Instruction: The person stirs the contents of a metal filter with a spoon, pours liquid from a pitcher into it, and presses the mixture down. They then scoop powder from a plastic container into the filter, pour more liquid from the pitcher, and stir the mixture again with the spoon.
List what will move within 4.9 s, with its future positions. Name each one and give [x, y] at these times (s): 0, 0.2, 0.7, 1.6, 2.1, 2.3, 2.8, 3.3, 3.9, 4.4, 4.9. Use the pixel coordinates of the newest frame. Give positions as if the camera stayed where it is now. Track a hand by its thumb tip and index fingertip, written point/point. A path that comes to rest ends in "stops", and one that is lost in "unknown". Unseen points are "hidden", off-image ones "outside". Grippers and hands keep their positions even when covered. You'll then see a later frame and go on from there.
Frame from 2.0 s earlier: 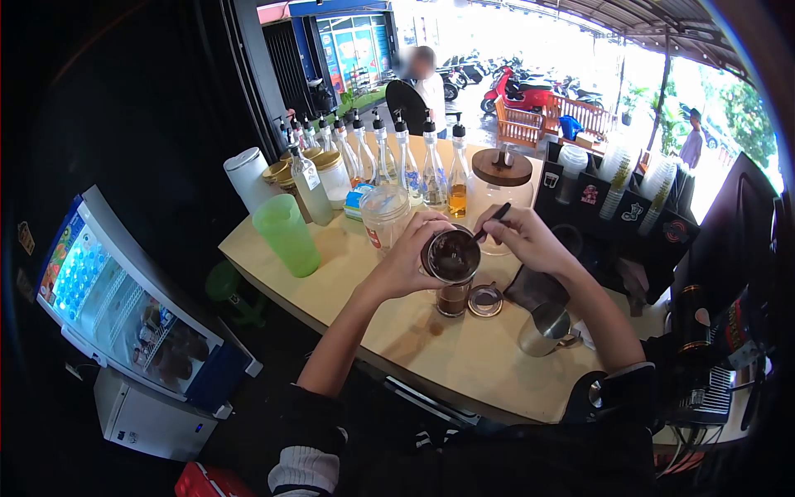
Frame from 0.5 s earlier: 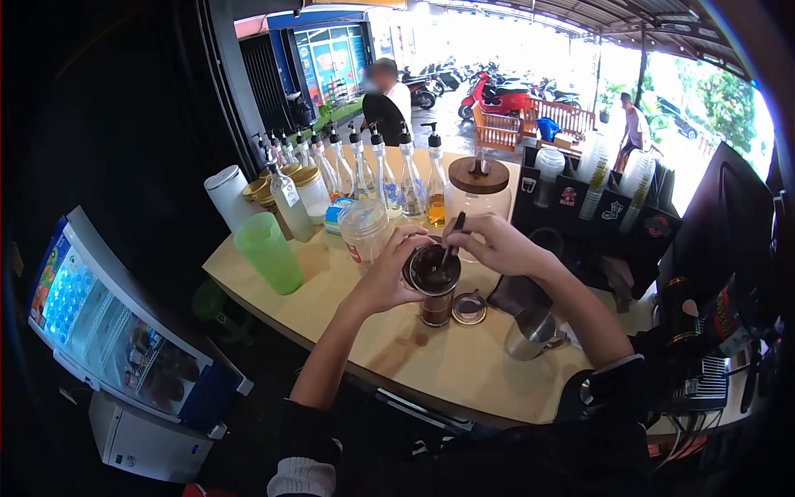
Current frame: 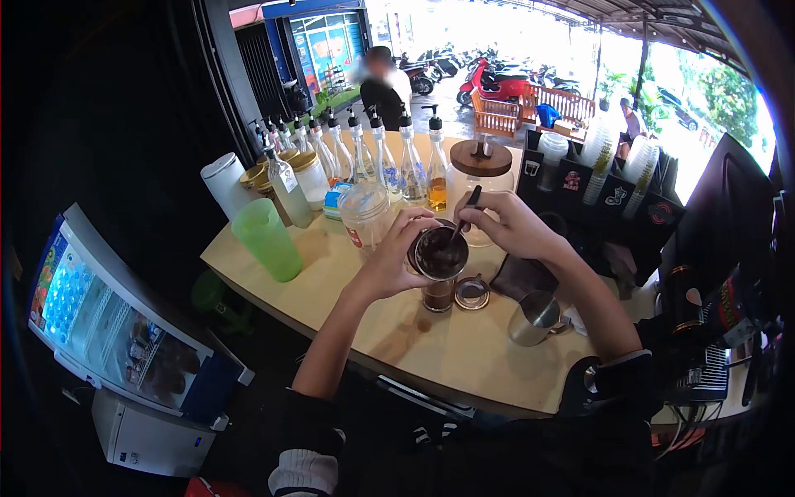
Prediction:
metal spoon: [461, 222] [455, 223] [443, 227] [436, 225] [440, 223] [441, 226] [440, 224] [439, 218] [450, 211] [453, 216] [456, 216]
right hand: [462, 215]/[457, 218] [458, 214]/[453, 218] [444, 218]/[442, 221] [435, 217]/[438, 227] [438, 216]/[437, 226] [441, 217]/[441, 226] [438, 222]/[439, 227] [436, 216]/[436, 216] [447, 202]/[446, 215] [451, 208]/[448, 222] [453, 209]/[450, 220]

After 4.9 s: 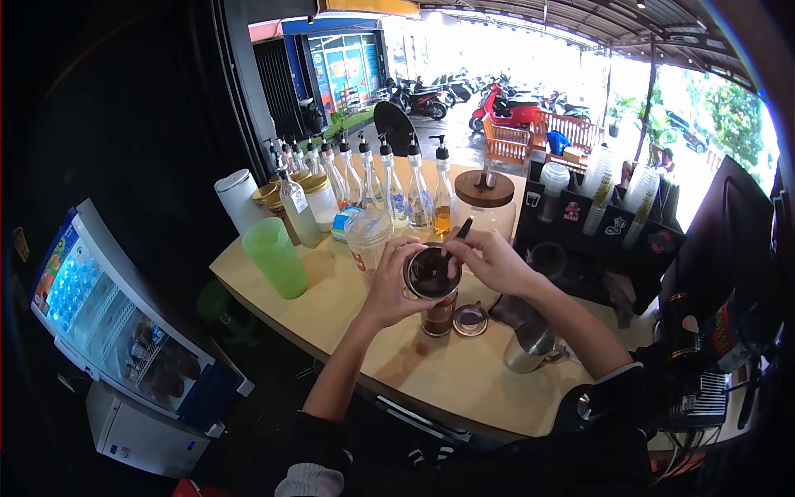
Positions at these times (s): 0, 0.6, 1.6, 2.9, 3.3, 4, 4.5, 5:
metal spoon: [453, 246] [457, 248] [447, 273] [428, 270] [420, 262] [403, 258] stops
stainless steel pitcher: [528, 348] [528, 348] [528, 348] [528, 348] [529, 347] [526, 326] [478, 255] [454, 241]
left hand: [435, 296]/[423, 243] [445, 298]/[424, 249] [444, 299]/[425, 254] [426, 271]/[428, 266] [419, 258]/[423, 252] [405, 251]/[403, 246] stops
right hand: [451, 239]/[448, 250] [455, 239]/[453, 247] [440, 279]/[439, 272] [465, 279]/[465, 265] [560, 340]/[557, 341] [554, 307]/[550, 321] [491, 215]/[506, 233] [456, 204]/[470, 212]

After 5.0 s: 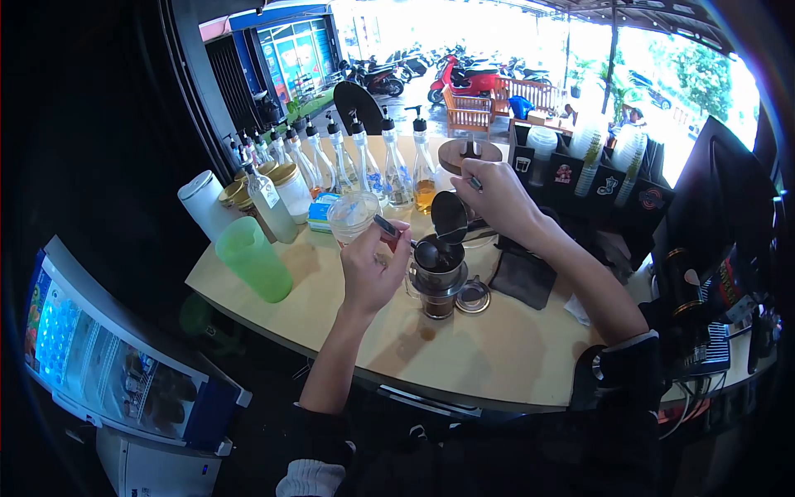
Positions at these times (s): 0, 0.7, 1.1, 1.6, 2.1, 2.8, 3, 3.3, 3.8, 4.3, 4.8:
stainless steel pitcher: [461, 216] [458, 218] [457, 218] [459, 217] [469, 214] [455, 219] [446, 219] [449, 217] [468, 215] [507, 239] [516, 312]
right hand: [454, 175]/[469, 183] [447, 180]/[462, 184] [449, 184]/[462, 188] [449, 180]/[461, 178] [462, 171]/[473, 174] [446, 181]/[459, 182] [437, 178]/[451, 177] [440, 176]/[451, 174] [459, 169]/[465, 162] [512, 192]/[528, 212] [535, 274]/[539, 292]

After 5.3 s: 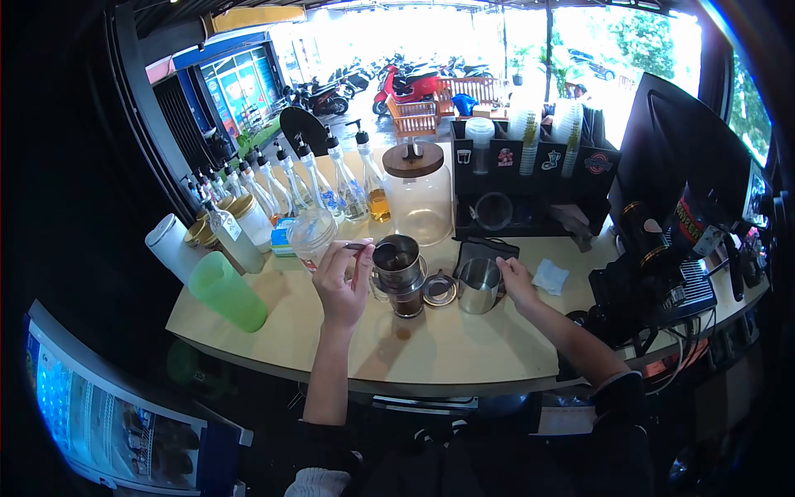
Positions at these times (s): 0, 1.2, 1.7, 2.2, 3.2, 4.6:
metal spoon: [366, 247] [405, 258] [403, 263] [407, 261] [409, 264] [419, 252]
left hand: [368, 244]/[365, 239] [412, 276]/[376, 231] [410, 275]/[380, 234] [411, 276]/[381, 235] [415, 279]/[358, 244] [402, 278]/[369, 222]
right hand: [494, 255]/[500, 267] [424, 277]/[413, 266] [420, 281]/[410, 270] [425, 270]/[417, 260] [424, 273]/[418, 264] [427, 255]/[416, 252]

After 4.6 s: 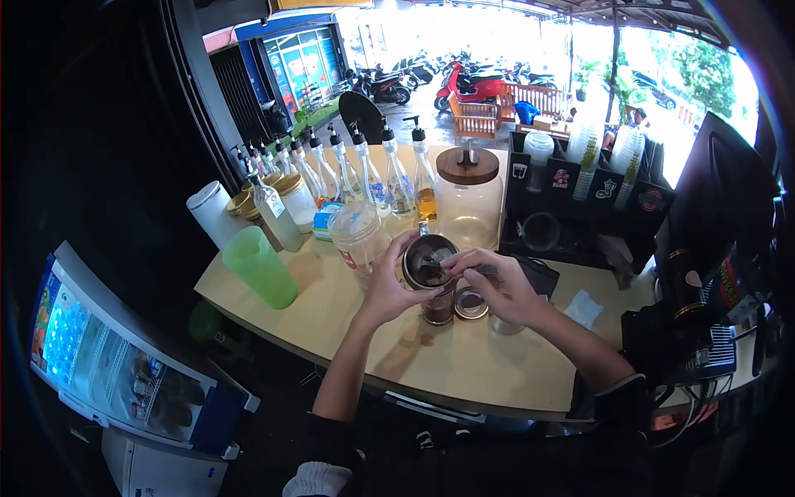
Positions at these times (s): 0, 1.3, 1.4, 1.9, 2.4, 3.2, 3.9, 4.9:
left hand: [436, 287]/[413, 225] [434, 290]/[419, 236] [434, 289]/[418, 235] [434, 291]/[419, 237] [436, 292]/[423, 240] [437, 294]/[421, 239] [434, 295]/[422, 240] [439, 294]/[408, 241]
right hand: [465, 271]/[454, 266] [476, 251]/[460, 256] [478, 244]/[463, 249] [472, 247]/[460, 254] [471, 241]/[459, 251] [466, 245]/[456, 251] [460, 248]/[455, 251] [461, 257]/[450, 260]

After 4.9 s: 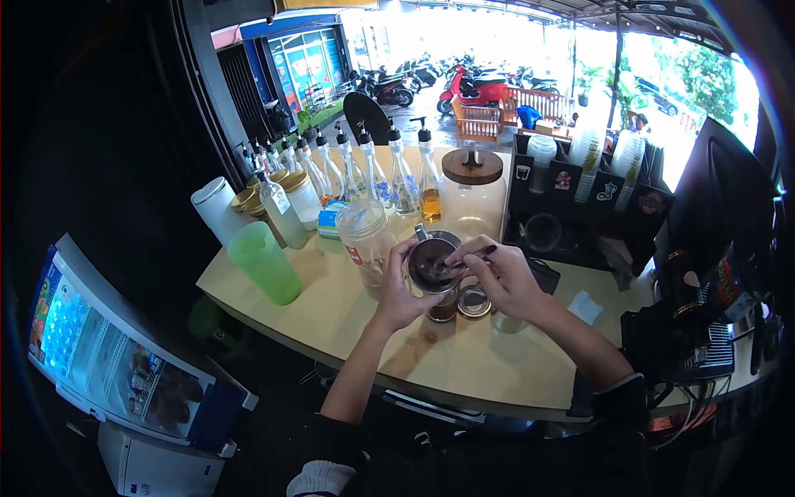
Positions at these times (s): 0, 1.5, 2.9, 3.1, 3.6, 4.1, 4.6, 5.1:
metal spoon: [463, 260] [512, 235] [471, 331] stops
stainless steel pitcher: [511, 318] [511, 318] [511, 318] [515, 304] [516, 268] [478, 219] [445, 215] [438, 217]
left hand: [444, 290]/[415, 237] [448, 271]/[420, 227] [451, 273]/[420, 232] [452, 273]/[423, 231] [449, 279]/[424, 232] [454, 275]/[425, 232] stops
right hand: [468, 252]/[457, 255] [535, 225]/[522, 223] [517, 304]/[509, 294] [545, 296]/[545, 292] [539, 264]/[540, 270] [508, 208]/[518, 201] [463, 203]/[478, 189] [451, 203]/[465, 184]

